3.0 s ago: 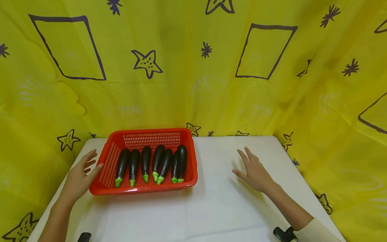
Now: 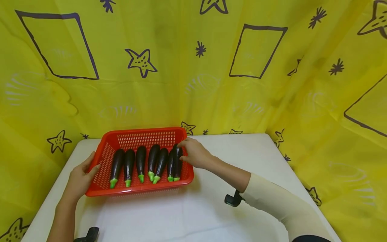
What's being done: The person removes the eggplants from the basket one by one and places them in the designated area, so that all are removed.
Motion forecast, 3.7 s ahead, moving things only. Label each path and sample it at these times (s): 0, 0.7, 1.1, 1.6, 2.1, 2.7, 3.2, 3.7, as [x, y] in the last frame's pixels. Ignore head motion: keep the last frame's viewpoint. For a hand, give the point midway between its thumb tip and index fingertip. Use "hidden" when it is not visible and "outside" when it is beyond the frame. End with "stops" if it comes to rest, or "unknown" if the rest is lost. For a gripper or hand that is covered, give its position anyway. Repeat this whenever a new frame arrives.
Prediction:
right hand: [181, 153] [175, 150] [175, 150] [175, 150] [174, 147] [171, 142] [170, 141] [173, 145]

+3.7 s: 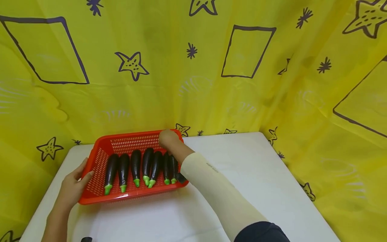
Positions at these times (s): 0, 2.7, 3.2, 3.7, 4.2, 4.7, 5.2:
dark purple eggplant: [174, 167] hidden [157, 170] [155, 169] [145, 169] stops
dark purple eggplant: [124, 171] hidden [119, 171] [134, 182] [128, 187] [132, 188] [132, 188]
dark purple eggplant: [167, 167] hidden [147, 168] [145, 163] [136, 167] stops
dark purple eggplant: [156, 168] hidden [137, 168] [136, 165] [126, 168] stops
dark purple eggplant: [148, 164] hidden [129, 169] [125, 164] [118, 163] stops
dark purple eggplant: [135, 166] hidden [122, 178] [116, 169] [112, 168] stops

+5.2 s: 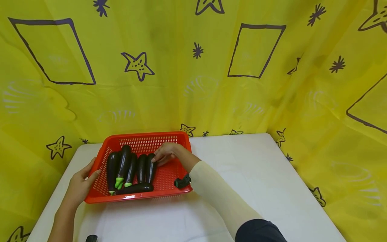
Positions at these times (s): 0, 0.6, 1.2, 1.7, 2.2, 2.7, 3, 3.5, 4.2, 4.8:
dark purple eggplant: [151, 169] [150, 168] [150, 167] [152, 165] [153, 164] [157, 159] [159, 157] [160, 155] [165, 155] [171, 154]
right hand: [154, 160] [152, 158] [152, 157] [154, 155] [154, 153] [158, 146] [160, 143] [162, 140] [167, 140] [175, 139]

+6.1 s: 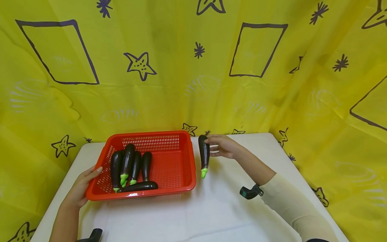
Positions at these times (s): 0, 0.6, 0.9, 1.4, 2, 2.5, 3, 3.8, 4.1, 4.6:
dark purple eggplant: [204, 154] [209, 158] [210, 159] [209, 160] [208, 162] [201, 164] [205, 164] [202, 163] stops
right hand: [207, 141] [213, 146] [213, 148] [211, 150] [209, 151] [208, 152] [208, 151] [210, 138] [206, 133] [193, 131]

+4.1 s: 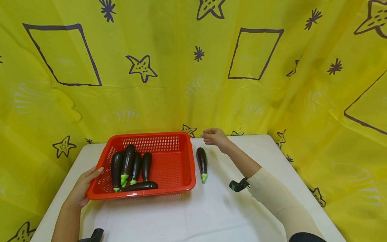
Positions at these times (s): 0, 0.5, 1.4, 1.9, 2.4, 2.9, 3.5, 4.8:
right hand: [205, 134] [192, 132] [168, 137] [165, 140] [159, 148] [152, 159] [153, 172] [150, 183]

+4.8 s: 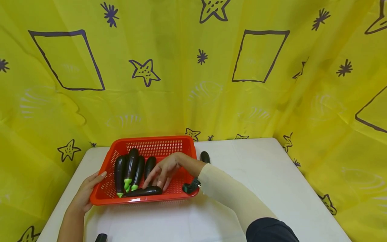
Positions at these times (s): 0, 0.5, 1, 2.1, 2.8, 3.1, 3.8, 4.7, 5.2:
dark purple eggplant: [145, 192] [148, 191] [151, 190] [149, 178] [161, 159] [163, 157] [177, 148] [197, 140] [207, 144]
right hand: [153, 187] [157, 187] [159, 188] [157, 169] [164, 147] [168, 143] [180, 134] [201, 128] [211, 132]

